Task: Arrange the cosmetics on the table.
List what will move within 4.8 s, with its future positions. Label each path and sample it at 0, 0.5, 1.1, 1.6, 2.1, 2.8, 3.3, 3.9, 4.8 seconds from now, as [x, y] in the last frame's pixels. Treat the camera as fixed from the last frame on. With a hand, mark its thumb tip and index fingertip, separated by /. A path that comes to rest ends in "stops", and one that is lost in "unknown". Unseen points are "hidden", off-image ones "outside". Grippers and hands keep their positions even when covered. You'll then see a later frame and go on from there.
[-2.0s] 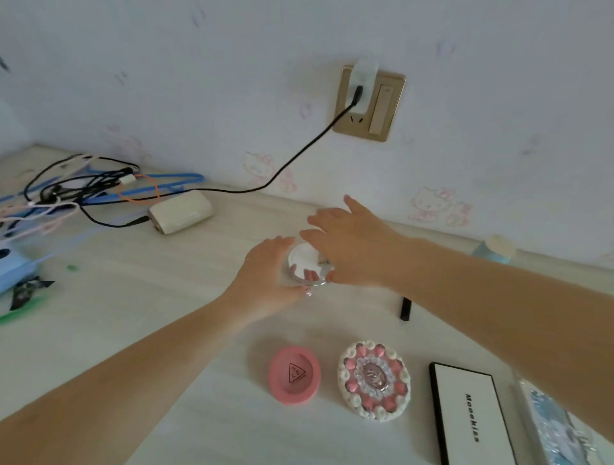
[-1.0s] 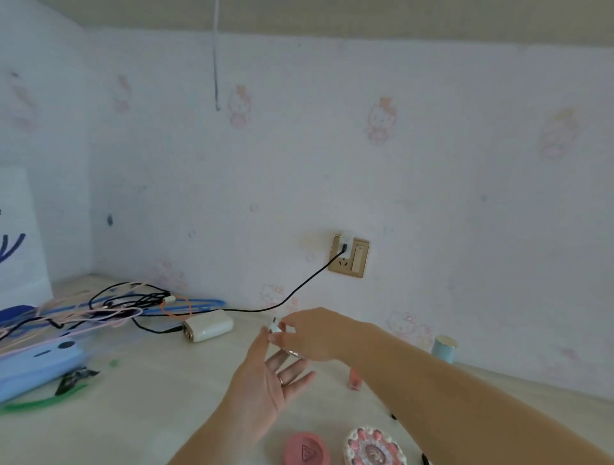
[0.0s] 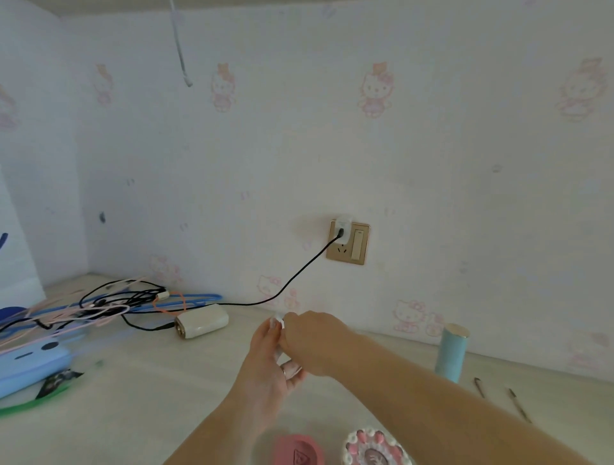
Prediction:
silver cushion compact with mirror: [281, 336] [268, 333] [272, 339] [271, 361] [272, 369] stops
coral lip tint bottle: [355, 379] [355, 379] [355, 379] [355, 379] [355, 379] [355, 379] [360, 373] [367, 381] [330, 426]
coral lip tint cap with applicator: hidden hidden hidden hidden hidden [356, 356] [361, 360] [388, 379] [364, 423]
left hand: [278, 320]/[282, 315] [269, 322]/[270, 309] [261, 324]/[268, 316] [289, 372]/[270, 363] [281, 379]/[257, 343] [316, 367]/[314, 347] [360, 371]/[362, 375] [379, 384]/[371, 374] [352, 413]/[347, 413]
right hand: [295, 335]/[292, 325] [270, 328]/[273, 329] [286, 311]/[280, 301] [320, 328]/[309, 323] [320, 338]/[306, 329] [355, 304]/[339, 300] [358, 350]/[348, 337] [379, 355]/[400, 381] [342, 416]/[344, 356]

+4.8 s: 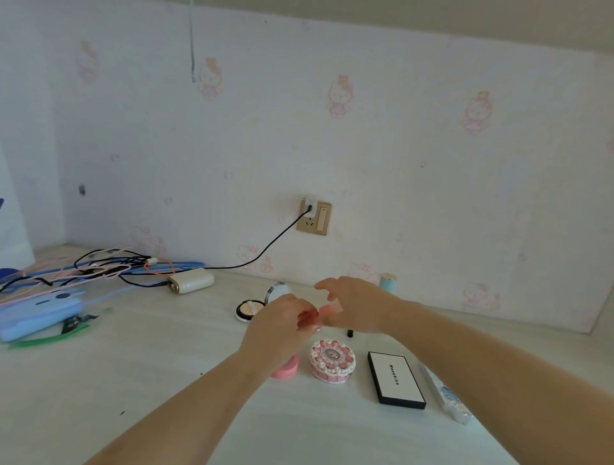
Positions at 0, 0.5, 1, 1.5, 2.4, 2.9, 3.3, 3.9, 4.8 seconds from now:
coral lip tint bottle: [307, 317] [306, 317] [294, 317] [298, 317] [294, 310] stops
coral lip tint cap with applicator: [328, 310] [334, 308] [344, 310] [326, 306] [311, 310] stops
black powder brush: [350, 333] [350, 333] [350, 333] [350, 333] [350, 333] [350, 333] [350, 333] [349, 316] [268, 382]
left hand: [320, 314]/[316, 317] [316, 317]/[315, 321] [302, 322]/[300, 323] [301, 318]/[302, 319] [297, 313]/[294, 310] [290, 315]/[281, 304] [329, 315]/[336, 311] [346, 310]/[349, 298] [258, 389]/[265, 375]
right hand: [314, 315]/[314, 285] [336, 312]/[324, 298] [345, 311]/[339, 299] [320, 310]/[325, 305] [306, 308]/[309, 305] [330, 321]/[331, 303] [354, 320]/[358, 318] [358, 322]/[358, 323] [296, 390]/[289, 377]

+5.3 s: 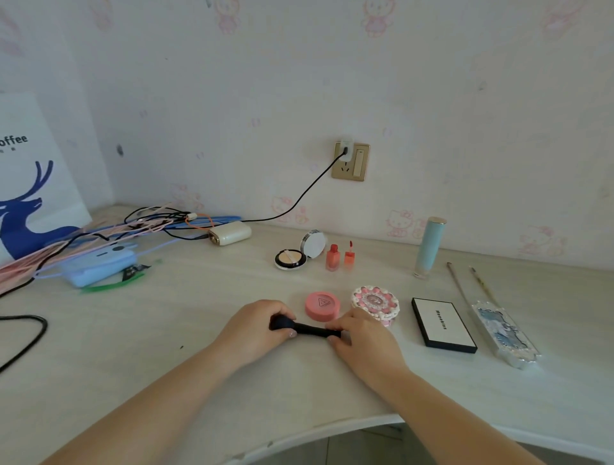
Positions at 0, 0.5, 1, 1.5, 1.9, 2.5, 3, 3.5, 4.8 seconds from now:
black powder brush: [304, 328] [323, 334] stops
thin pale eyeshadow brush: [459, 285] [459, 285] [459, 285] [461, 279] [460, 281] [499, 255] [449, 276] [319, 355] hidden
left hand: [294, 331]/[296, 319] [315, 295]/[323, 285] [451, 286]/[455, 278] [454, 285]/[453, 287] [455, 280]/[458, 286] [490, 252]/[501, 248] [421, 267]/[423, 244] [289, 355]/[294, 353] [414, 259]/[412, 242]
right hand: [330, 333]/[322, 322] [355, 324]/[347, 312] [490, 294]/[488, 286] [465, 286]/[470, 284] [469, 287]/[463, 277] [501, 278]/[503, 278] [477, 298]/[473, 292] [358, 358]/[346, 351] [448, 253]/[458, 239]

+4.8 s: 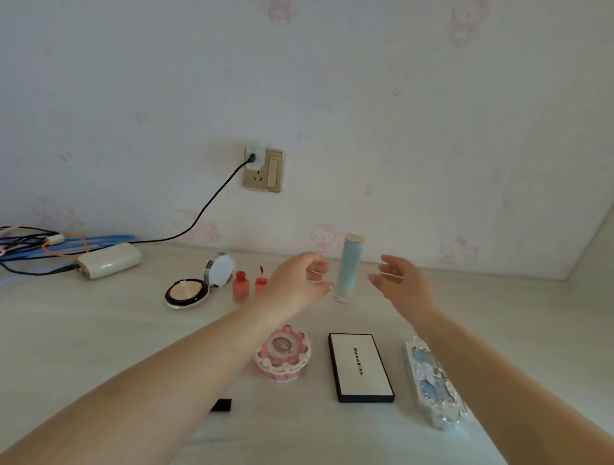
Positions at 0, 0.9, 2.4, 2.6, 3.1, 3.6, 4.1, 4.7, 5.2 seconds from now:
light blue pump bottle: [346, 278] [319, 266] [293, 270] stops
light blue cap with gold top: [353, 247] [327, 239] [313, 284] stops
thin yellow makeup pencil: [405, 295] [405, 295] [405, 295] [405, 295] [404, 297] [403, 298] [426, 263] [406, 298] [335, 332]
small clear pencil cap: hidden hidden hidden hidden hidden hidden hidden [352, 301] [268, 341]
left hand: [330, 286]/[329, 265] [332, 268]/[318, 262] [303, 272]/[291, 262] [306, 266]/[282, 242] [362, 262]/[367, 261] [393, 305]/[390, 298] [398, 284]/[393, 287] [370, 304]/[363, 303] [282, 346]/[276, 342]
right hand: [367, 276]/[378, 257] [309, 251]/[325, 241] [310, 292]/[314, 269] [311, 289]/[323, 258] [385, 297]/[389, 276] [418, 307]/[411, 306] [407, 277]/[407, 273] [385, 287]/[385, 296] [308, 323]/[311, 339]

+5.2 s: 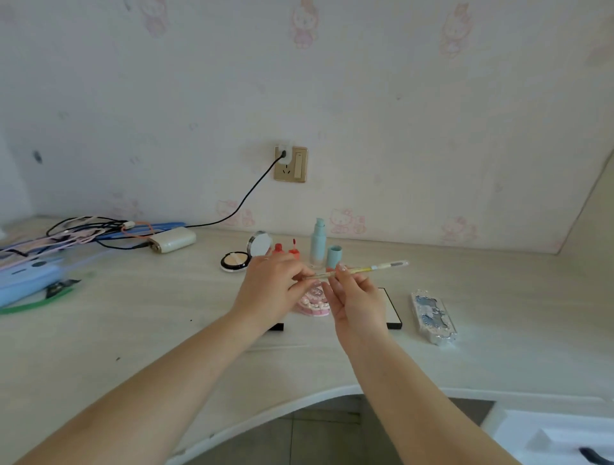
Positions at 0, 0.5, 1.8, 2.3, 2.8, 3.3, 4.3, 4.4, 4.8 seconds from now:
thin yellow makeup pencil: [355, 270] [291, 297] [251, 360] [256, 364] stops
small clear pencil cap: [309, 277] [243, 331] [198, 380] [201, 375] stops
round pink blush compact: [266, 302] [266, 302] [266, 302] [266, 302] [266, 302] [249, 247] [235, 252] [234, 253] [228, 262]
left hand: [318, 281]/[314, 280] [238, 334]/[239, 334] [213, 374]/[218, 360] [225, 319]/[229, 309] [264, 303]/[259, 304] [246, 239]/[260, 241] [217, 241]/[231, 232] [216, 241]/[231, 232] [251, 279]/[241, 260]
right hand: [335, 267]/[338, 276] [288, 316]/[288, 313] [262, 361]/[259, 342] [274, 319]/[273, 301] [267, 309]/[266, 300] [249, 246]/[253, 247] [272, 228]/[268, 241] [274, 233]/[265, 244] [275, 244]/[266, 251]

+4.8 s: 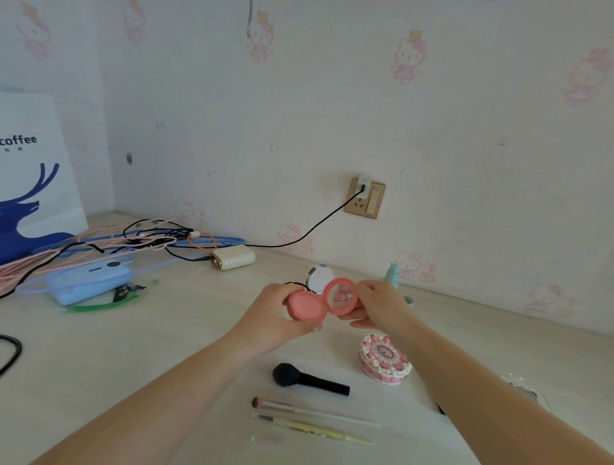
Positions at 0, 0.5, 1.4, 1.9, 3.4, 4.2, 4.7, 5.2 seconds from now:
round pink blush compact: [307, 306] [296, 326] [300, 330] stops
pink and white cake-shaped compact: [386, 359] [386, 359] [386, 359] [381, 352] [396, 337] [383, 351] [365, 349] [359, 348]
left hand: [325, 327]/[317, 303] [309, 346]/[296, 328] [341, 344]/[350, 327] [375, 368]/[376, 342] [376, 310]/[394, 318] [384, 371]/[364, 339] [369, 369]/[355, 336] [359, 362]/[342, 341]
right hand: [351, 288]/[340, 294] [334, 303]/[325, 307] [396, 345]/[386, 321] [368, 373]/[374, 325] [423, 307]/[400, 321] [432, 319]/[411, 329] [405, 311]/[392, 322] [393, 310]/[385, 320]

